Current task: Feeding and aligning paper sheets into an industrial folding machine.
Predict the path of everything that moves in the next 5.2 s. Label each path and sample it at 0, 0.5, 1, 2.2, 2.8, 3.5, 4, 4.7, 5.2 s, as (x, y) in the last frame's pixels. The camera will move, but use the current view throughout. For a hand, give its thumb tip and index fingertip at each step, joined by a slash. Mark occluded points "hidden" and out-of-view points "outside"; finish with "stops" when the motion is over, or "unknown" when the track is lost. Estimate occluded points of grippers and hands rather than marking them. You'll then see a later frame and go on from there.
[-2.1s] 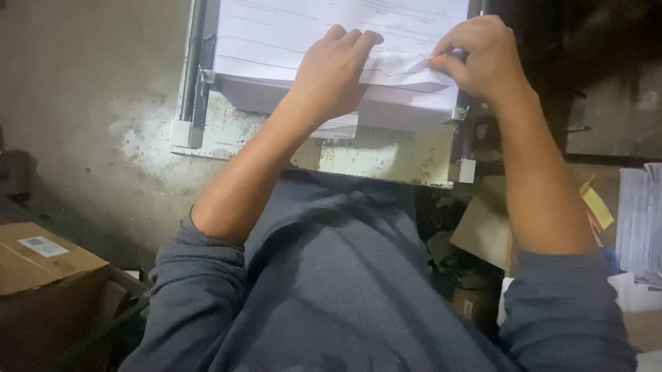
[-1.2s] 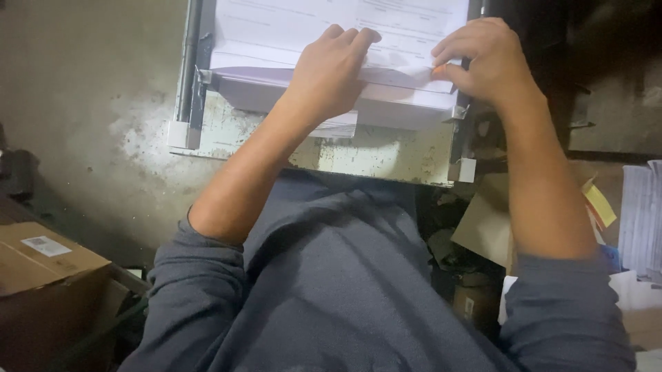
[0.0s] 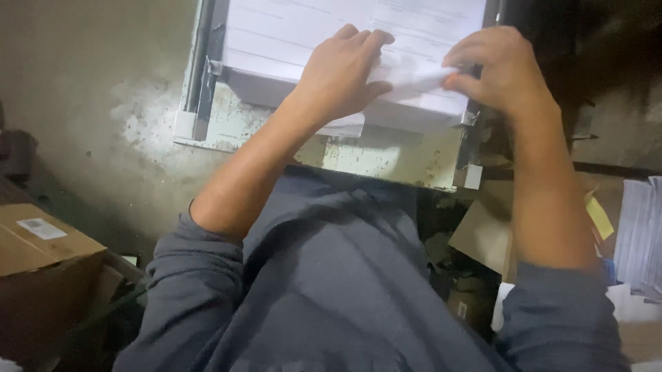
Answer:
left hand: (387, 88)/(387, 42) (370, 84)/(384, 44) (375, 89)/(386, 40) (364, 77)/(390, 41) (370, 76)/(388, 44) (371, 79)/(387, 43) (385, 75)/(386, 45) (388, 89)/(386, 44) (363, 76)/(389, 43)
right hand: (444, 80)/(445, 68) (448, 107)/(449, 78) (446, 77)/(447, 68) (449, 80)/(449, 57) (448, 69)/(449, 63) (447, 67)/(447, 62) (440, 77)/(445, 63) (445, 74)/(443, 61) (447, 98)/(446, 68)

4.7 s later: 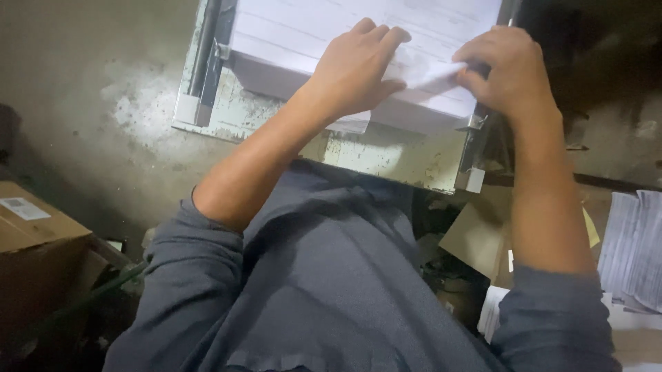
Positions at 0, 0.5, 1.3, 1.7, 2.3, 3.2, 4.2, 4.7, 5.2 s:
left hand: (399, 86)/(402, 40) (375, 70)/(405, 39) (385, 78)/(404, 39) (389, 81)/(409, 38) (383, 70)/(407, 41) (403, 95)/(406, 45) (386, 83)/(406, 37) (409, 84)/(405, 41) (389, 83)/(405, 42)
right hand: (456, 75)/(456, 62) (456, 100)/(459, 70) (457, 90)/(458, 68) (464, 77)/(461, 54) (456, 74)/(461, 66) (458, 80)/(460, 71) (468, 84)/(466, 58) (461, 70)/(461, 63) (457, 93)/(460, 76)

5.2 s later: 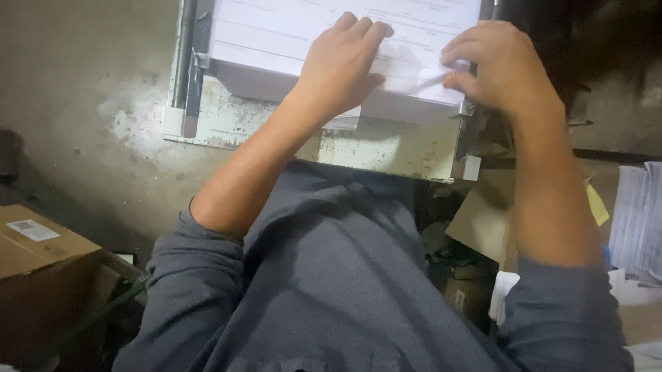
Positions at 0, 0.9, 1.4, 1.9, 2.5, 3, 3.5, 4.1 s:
white printed paper sheet: (343, 31) (346, 28) (347, 26) (347, 16) (345, 18) outside outside outside
left hand: (372, 78)/(384, 35) (379, 85)/(383, 36) (374, 79)/(385, 38) (373, 74)/(388, 36) (391, 88)/(387, 37) (372, 86)/(386, 36) (350, 70)/(359, 55) (375, 72)/(371, 53)
right hand: (444, 81)/(445, 64) (448, 61)/(446, 58) (447, 86)/(446, 64) (445, 55)/(447, 51) (444, 67)/(443, 57) (445, 87)/(447, 61) (437, 65)/(435, 54) (440, 70)/(445, 58)

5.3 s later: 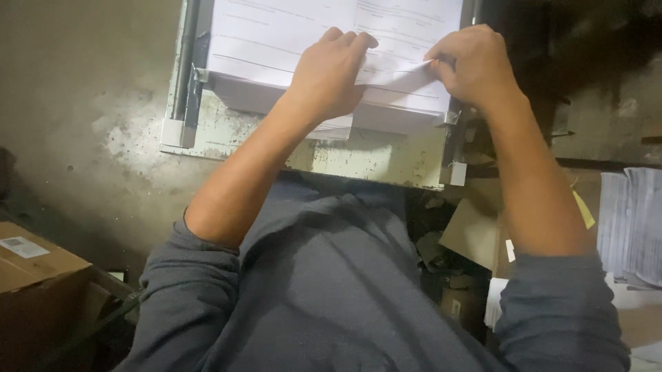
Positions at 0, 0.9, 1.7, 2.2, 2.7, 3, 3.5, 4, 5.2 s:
left hand: (357, 80)/(369, 45) (355, 86)/(369, 40) (352, 84)/(366, 38) (350, 80)/(363, 41) (362, 91)/(366, 42) (363, 93)/(363, 36) (352, 78)/(364, 37) (376, 88)/(363, 37) (365, 90)/(365, 35)
right hand: (430, 64)/(430, 61) (434, 86)/(432, 59) (428, 95)/(426, 67) (426, 79)/(426, 75) (428, 74)/(430, 75) (430, 96)/(426, 72) (431, 76)/(430, 61) (426, 80)/(430, 72) (432, 66)/(429, 65)

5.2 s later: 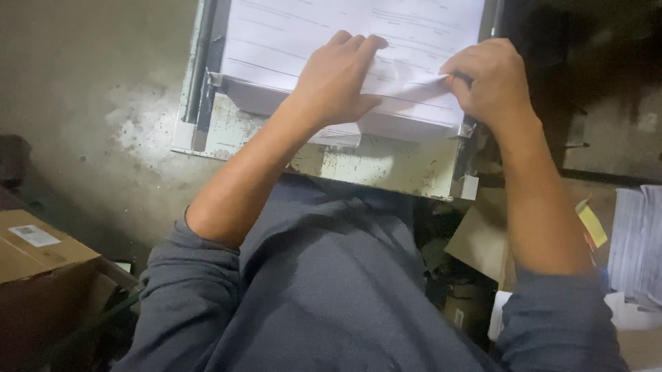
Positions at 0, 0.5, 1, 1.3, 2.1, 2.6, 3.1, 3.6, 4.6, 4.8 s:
left hand: (378, 101)/(380, 46) (363, 90)/(377, 48) (357, 81)/(381, 46) (363, 91)/(381, 45) (367, 94)/(382, 50) (371, 95)/(384, 49) (391, 108)/(385, 51) (370, 91)/(387, 46) (398, 104)/(383, 50) (374, 95)/(383, 49)
right hand: (447, 78)/(444, 76) (441, 111)/(444, 84) (446, 72)/(448, 69) (439, 115)/(439, 86) (441, 119)/(442, 90) (446, 94)/(447, 70) (438, 88)/(442, 82) (442, 117)/(444, 92) (443, 79)/(441, 75) (444, 85)/(442, 71)

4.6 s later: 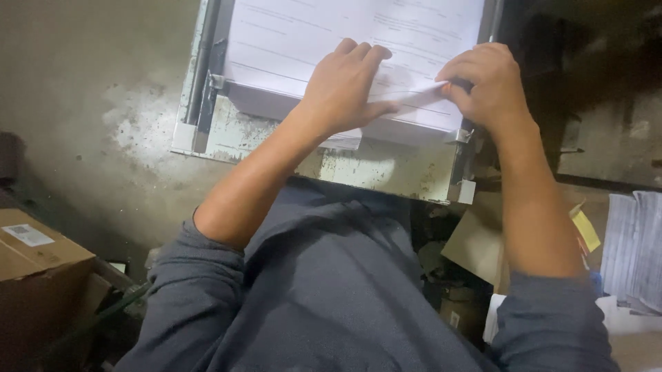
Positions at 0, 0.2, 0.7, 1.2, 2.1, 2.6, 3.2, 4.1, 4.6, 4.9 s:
left hand: (398, 111)/(384, 58) (375, 101)/(384, 57) (394, 99)/(379, 57) (376, 104)/(382, 56) (386, 102)/(382, 58) (377, 102)/(385, 55) (375, 99)/(386, 57) (372, 103)/(384, 61) (376, 104)/(382, 65) (376, 106)/(385, 60)
right hand: (442, 87)/(440, 83) (443, 92)/(442, 80) (436, 89)/(435, 87) (435, 118)/(435, 92) (431, 103)/(434, 89) (439, 115)/(441, 96) (437, 94)/(436, 84) (433, 121)/(437, 97) (431, 95)/(438, 89) (435, 117)/(436, 95)

